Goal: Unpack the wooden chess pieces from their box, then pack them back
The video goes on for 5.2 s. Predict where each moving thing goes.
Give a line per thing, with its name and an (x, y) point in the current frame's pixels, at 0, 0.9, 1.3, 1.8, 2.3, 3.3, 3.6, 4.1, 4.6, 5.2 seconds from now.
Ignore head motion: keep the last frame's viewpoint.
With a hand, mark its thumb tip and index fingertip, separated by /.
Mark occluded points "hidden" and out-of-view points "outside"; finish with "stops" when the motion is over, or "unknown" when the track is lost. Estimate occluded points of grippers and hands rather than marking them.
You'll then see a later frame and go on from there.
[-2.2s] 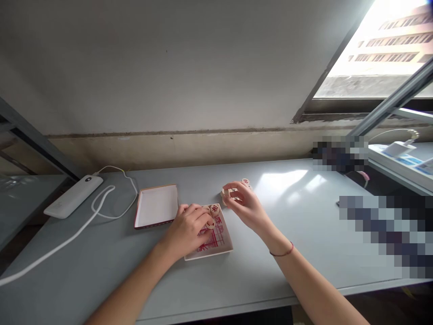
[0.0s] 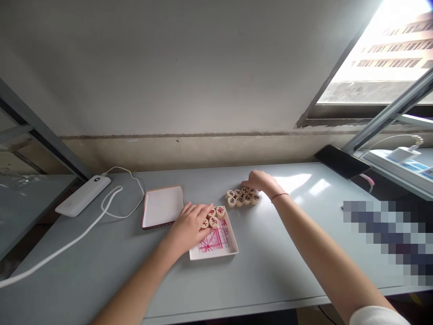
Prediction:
round wooden chess piece, red character: (248, 185) (234, 202) (235, 201) (225, 220) stops
round wooden chess piece, black character: hidden hidden hidden hidden hidden (211, 202) (209, 206) (208, 213) (194, 243) (201, 240)
left hand: (211, 227)/(215, 206) (222, 212)/(224, 208) (227, 229)/(225, 230) (214, 223)/(210, 206) (208, 226)/(208, 208) (216, 212)/(214, 194) (213, 211)/(213, 204) (209, 214)/(211, 213) (192, 247)/(196, 248) (192, 200)/(194, 201)
right hand: (246, 184)/(250, 188) (230, 201)/(230, 199) (232, 201)/(231, 197) (228, 225)/(222, 220) (226, 221)/(226, 220) (213, 203)/(212, 198) (212, 205)/(212, 204) (225, 194)/(224, 190) (227, 199)/(224, 195) (205, 244)/(196, 241)

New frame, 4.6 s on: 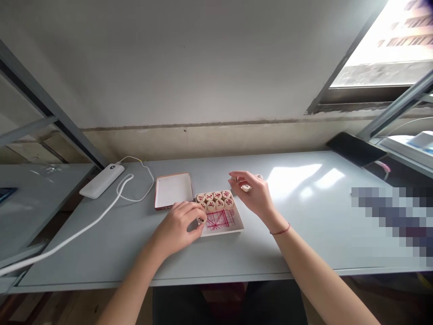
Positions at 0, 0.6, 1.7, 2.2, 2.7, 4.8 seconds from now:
round wooden chess piece, black character: hidden hidden (242, 176) (240, 176) (216, 189) (212, 213)
left hand: (200, 222)/(203, 223) (200, 183)/(201, 184) (205, 195)/(206, 197) (205, 195)/(207, 197) (215, 196)/(216, 184) unknown
right hand: (232, 181)/(230, 178) (212, 220)/(204, 218) (238, 178)/(240, 175) (240, 180)/(236, 175) (213, 193)/(213, 186) (249, 177)/(246, 173)

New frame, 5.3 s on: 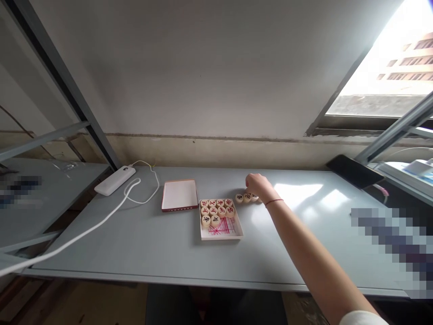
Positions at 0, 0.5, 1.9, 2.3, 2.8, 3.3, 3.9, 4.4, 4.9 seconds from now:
round wooden chess piece, black character: (249, 187) (248, 184) (226, 220) stops
round wooden chess piece, black character: hidden hidden (262, 189) (262, 189) (260, 187) (259, 186) (231, 204) (234, 221) (234, 218)
right hand: (251, 191)/(247, 188) (245, 188)/(245, 186) (229, 224)/(227, 223) (225, 222)/(224, 226) (257, 184)/(259, 184) (255, 185)/(257, 185) (243, 189)/(241, 190) (248, 189)/(245, 189) (240, 215)/(234, 209)

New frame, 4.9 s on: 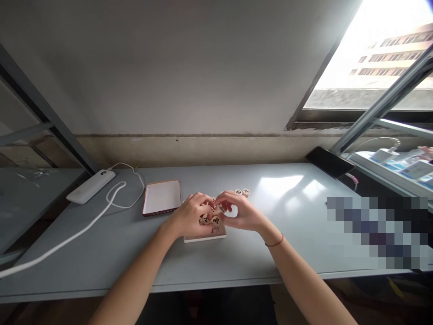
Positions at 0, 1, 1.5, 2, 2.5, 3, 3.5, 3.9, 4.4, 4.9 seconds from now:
round wooden chess piece, black character: (223, 196) (224, 197) (213, 198) (209, 206) (197, 229) (191, 232) stops
round wooden chess piece, black character: (231, 195) (231, 195) (231, 195) (231, 195) (231, 195) (231, 195) (232, 196) (233, 195) (212, 205) (201, 221)
left hand: (212, 224)/(210, 222) (216, 217)/(217, 195) (200, 210)/(202, 202) (191, 235)/(192, 235) (191, 239)/(189, 232) (189, 238)/(192, 223) (194, 199)/(196, 193) (199, 225)/(203, 216) (207, 217)/(208, 200) (197, 227)/(204, 220)
right hand: (222, 215)/(216, 209) (224, 199)/(220, 194) (214, 203)/(213, 197) (210, 211)/(207, 205) (198, 235)/(198, 228) (200, 232)/(198, 232) (233, 198)/(225, 193) (235, 199)/(226, 194) (213, 208)/(211, 202) (215, 207)/(214, 202)

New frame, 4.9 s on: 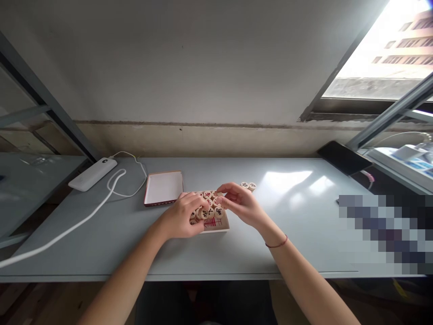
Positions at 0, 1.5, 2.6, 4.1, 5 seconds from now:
round wooden chess piece, black character: (203, 214) (204, 223) stops
round wooden chess piece, black character: (244, 186) (244, 186) (243, 189) (219, 199) (211, 224)
left hand: (199, 220)/(207, 213) (193, 200)/(199, 202) (197, 204)/(202, 207) (211, 230)/(216, 220) (216, 237)/(215, 217)
right hand: (218, 200)/(217, 196) (211, 231)/(215, 232) (246, 190)/(240, 178) (218, 199)/(217, 193) (227, 210)/(224, 212)

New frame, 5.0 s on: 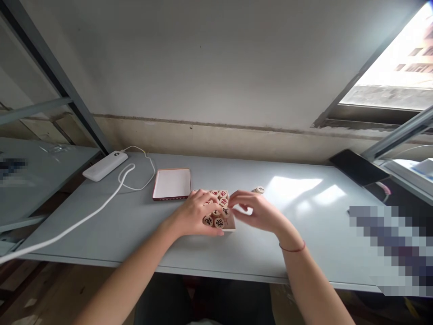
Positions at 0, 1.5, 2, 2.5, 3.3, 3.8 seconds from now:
Chinese chess box lid: (172, 184) (172, 184) (172, 184) (173, 183) (205, 165) (211, 198)
round wooden chess piece, black character: (258, 191) (234, 220) (228, 222) stops
left hand: (222, 235)/(222, 215) (227, 236)/(228, 227) (218, 231)/(223, 212) (199, 190)/(192, 188) (179, 174)/(184, 178) (191, 198)/(191, 196)
right hand: (234, 209)/(231, 211) (238, 227)/(232, 221) (233, 228)/(225, 225) (236, 195)/(236, 200) (232, 194)/(232, 175) (228, 198)/(220, 192)

